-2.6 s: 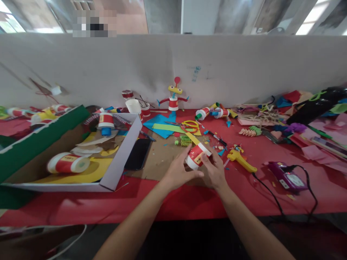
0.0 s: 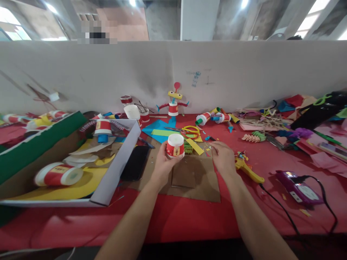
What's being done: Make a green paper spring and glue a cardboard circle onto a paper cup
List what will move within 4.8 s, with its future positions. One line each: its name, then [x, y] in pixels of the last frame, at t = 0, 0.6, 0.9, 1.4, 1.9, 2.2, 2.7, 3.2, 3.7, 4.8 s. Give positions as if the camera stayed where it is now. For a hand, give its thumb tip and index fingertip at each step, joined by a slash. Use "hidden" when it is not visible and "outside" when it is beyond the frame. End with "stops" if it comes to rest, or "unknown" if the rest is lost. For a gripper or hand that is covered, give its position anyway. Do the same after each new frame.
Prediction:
red and white paper cup: [175, 146] [179, 149] [180, 149] [178, 151] [166, 147] [165, 146] [186, 166] [188, 169] [190, 170] [190, 171]
black marker pen: [221, 145] [221, 145] [221, 145] [221, 145] [214, 136] [215, 141] [223, 150] [216, 155] [210, 158] [214, 181]
left hand: [183, 155]/[175, 142] [188, 160]/[178, 143] [185, 157]/[177, 143] [185, 159]/[173, 143] [171, 148]/[159, 135] [166, 145]/[162, 137] [189, 176]/[193, 154] [188, 171]/[194, 159] [190, 172]/[194, 160] [192, 173]/[195, 160]
right hand: [212, 147]/[208, 144] [188, 149]/[187, 146] [191, 148]/[189, 146] [194, 147]/[191, 146] [217, 138]/[217, 138] [213, 132]/[209, 129] [225, 149]/[219, 149] [211, 154]/[207, 156] [204, 159]/[202, 161] [207, 182]/[204, 181]

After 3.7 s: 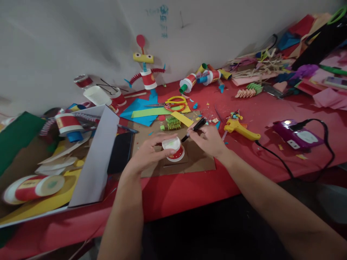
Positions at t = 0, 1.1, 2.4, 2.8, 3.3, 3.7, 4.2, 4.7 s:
black marker pen: [194, 130] [199, 156] [163, 183] [190, 170] [166, 110] [128, 133] [131, 137] [139, 145]
left hand: [174, 151]/[178, 137] [176, 151]/[179, 136] [176, 153]/[179, 138] [176, 153]/[180, 138] [170, 150]/[177, 142] [170, 155]/[176, 143] [183, 156]/[182, 143] [194, 159]/[194, 147]
right hand: [190, 132]/[188, 135] [195, 156]/[192, 156] [169, 176]/[164, 168] [191, 168]/[187, 165] [168, 108]/[170, 108] [136, 126]/[146, 129] [138, 130]/[146, 135] [141, 148]/[150, 151]

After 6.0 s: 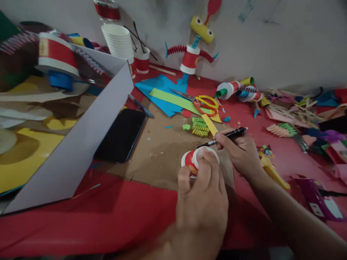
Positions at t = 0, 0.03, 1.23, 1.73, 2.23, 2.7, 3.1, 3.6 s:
red and white paper cup: [196, 160] [198, 160] [223, 182] [224, 183] hidden [180, 94] [165, 96] [171, 93]
black marker pen: [222, 138] [228, 140] [222, 236] [256, 236] [249, 190] [241, 180] [241, 187] [241, 187]
small brown cardboard piece: [180, 168] [180, 168] [180, 168] [180, 168] [180, 168] [180, 168] [180, 168] [196, 167]
left hand: [211, 180]/[215, 157] [209, 179]/[214, 156] [198, 166]/[215, 170] [196, 166]/[216, 169] [170, 132]/[180, 129] [160, 93]/[166, 98] [148, 100]/[158, 99] [187, 155]/[181, 151]
right hand: [218, 135]/[217, 142] [221, 137]/[219, 144] [198, 206]/[196, 205] [225, 207]/[223, 206] [231, 183]/[228, 174] [219, 182]/[223, 164] [231, 183]/[230, 176] [229, 113]/[221, 103]

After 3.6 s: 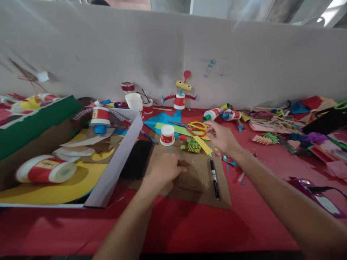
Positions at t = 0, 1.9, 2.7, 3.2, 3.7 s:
small brown cardboard piece: [191, 176] [182, 126] [184, 131] [183, 132] [181, 133]
red and yellow scissors: [195, 128] [214, 161] [210, 163] stops
left hand: [185, 168]/[181, 166] [188, 133]/[183, 133] [192, 137]/[189, 128] [192, 137]/[189, 131] [192, 138]/[190, 136]
right hand: [210, 134]/[204, 128] [214, 170]/[207, 150] unknown

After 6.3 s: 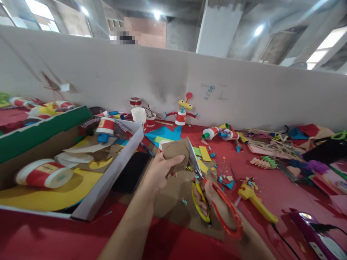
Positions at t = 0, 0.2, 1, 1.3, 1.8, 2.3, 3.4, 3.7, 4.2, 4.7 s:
left hand: [186, 156]/[182, 154] [187, 158]/[184, 156] [189, 159]/[185, 161] [187, 160]/[183, 158] [183, 162]/[180, 160] [181, 153]/[178, 151] [191, 157]/[188, 157] [189, 158]/[185, 155] [184, 153]/[179, 149] [190, 158]/[186, 153]

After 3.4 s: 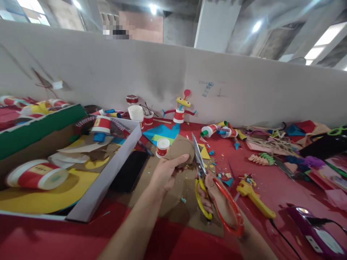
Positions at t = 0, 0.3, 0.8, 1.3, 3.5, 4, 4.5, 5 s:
left hand: [189, 156]/[186, 156] [187, 157]/[184, 154] [182, 152]/[177, 148] [188, 157]/[184, 152] [191, 157]/[189, 157] [191, 157]/[189, 154] [188, 158]/[187, 158] [185, 158]/[183, 154]
right hand: [207, 176]/[197, 181] [205, 175]/[200, 183] [200, 176]/[198, 183] [205, 177]/[200, 186] [210, 180]/[204, 189] [213, 176]/[201, 185] [213, 177]/[201, 186] [205, 177]/[197, 182]

